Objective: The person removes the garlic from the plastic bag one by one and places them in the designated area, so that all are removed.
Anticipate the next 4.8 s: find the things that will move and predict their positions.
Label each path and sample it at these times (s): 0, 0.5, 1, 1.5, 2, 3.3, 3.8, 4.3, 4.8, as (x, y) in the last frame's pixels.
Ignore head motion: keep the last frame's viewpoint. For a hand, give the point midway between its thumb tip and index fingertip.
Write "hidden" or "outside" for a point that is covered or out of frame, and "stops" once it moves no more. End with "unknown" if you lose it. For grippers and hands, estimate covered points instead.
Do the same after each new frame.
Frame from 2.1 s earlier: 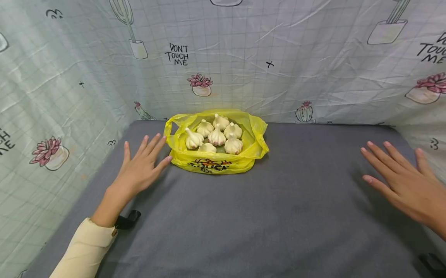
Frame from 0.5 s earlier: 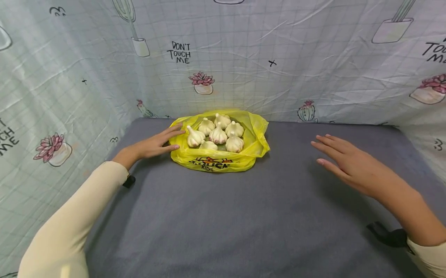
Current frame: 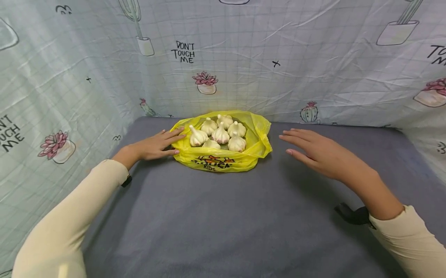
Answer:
white garlic bulb: (237, 144) (237, 144) (237, 144) (237, 144) (237, 144) (241, 141) (247, 139) (251, 137) (264, 135)
left hand: (180, 143) (182, 140) (183, 140) (183, 135) (186, 138) (179, 141) (185, 132) stops
right hand: (283, 147) (259, 140) (243, 132) (238, 132) (239, 136) (238, 134) (244, 132) (249, 131) (261, 131)

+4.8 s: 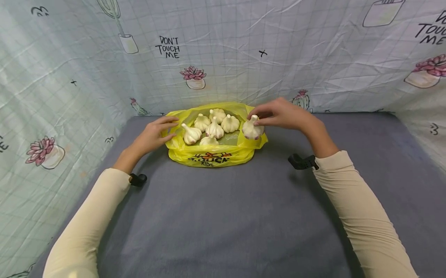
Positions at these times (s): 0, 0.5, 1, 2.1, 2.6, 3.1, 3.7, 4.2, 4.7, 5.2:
white garlic bulb: (253, 128) (270, 129) (291, 134) (309, 138) (314, 139) (317, 140) (325, 138) (329, 133) (323, 127) (318, 130)
right hand: (250, 124) (269, 123) (290, 128) (309, 132) (314, 133) (317, 134) (325, 132) (328, 125) (320, 118) (316, 118)

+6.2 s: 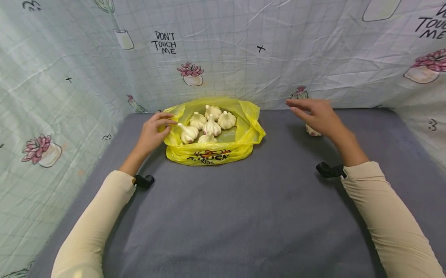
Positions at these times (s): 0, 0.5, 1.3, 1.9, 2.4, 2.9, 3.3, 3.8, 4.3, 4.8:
white garlic bulb: (226, 120) (226, 120) (226, 120) (227, 121) (227, 120) (231, 124) (235, 128) (241, 129) (250, 131) (267, 130)
right hand: (289, 106) (256, 107) (227, 113) (223, 113) (223, 114) (228, 117) (233, 122) (240, 124) (249, 124) (267, 124)

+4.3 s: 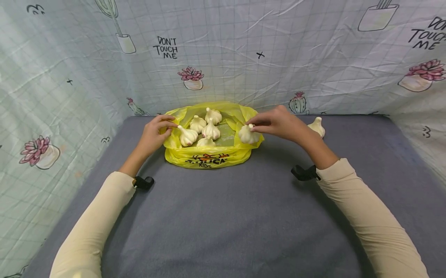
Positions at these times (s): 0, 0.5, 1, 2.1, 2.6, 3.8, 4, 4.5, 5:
white garlic bulb: (249, 134) (265, 134) (286, 141) (333, 149) (341, 146) (345, 137) (345, 136) (342, 133) (339, 135)
right hand: (248, 128) (266, 129) (287, 136) (334, 143) (344, 139) (351, 129) (350, 128) (347, 124) (344, 124)

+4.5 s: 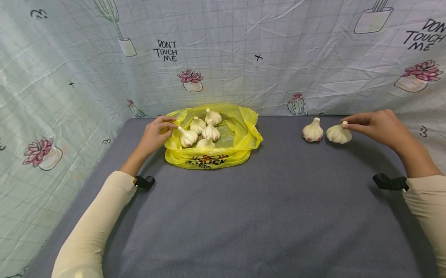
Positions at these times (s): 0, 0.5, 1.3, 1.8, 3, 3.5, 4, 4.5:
right hand: (345, 124) (342, 125) (340, 124) (337, 123) (315, 116) (288, 119) (264, 125) (241, 128)

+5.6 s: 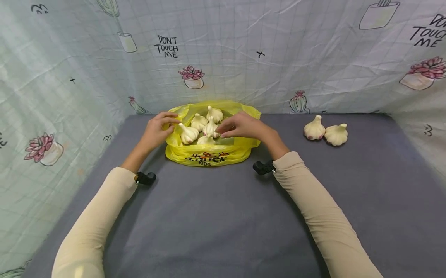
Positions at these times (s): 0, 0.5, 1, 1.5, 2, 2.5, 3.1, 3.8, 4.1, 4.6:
white garlic bulb: (206, 141) (206, 141) (208, 141) (212, 141) (225, 133) (236, 130) (240, 131) (250, 132) (255, 132) (272, 135)
right hand: (217, 136) (206, 136) (206, 136) (212, 135) (225, 125) (239, 121) (244, 123) (253, 116) (257, 120) (273, 124)

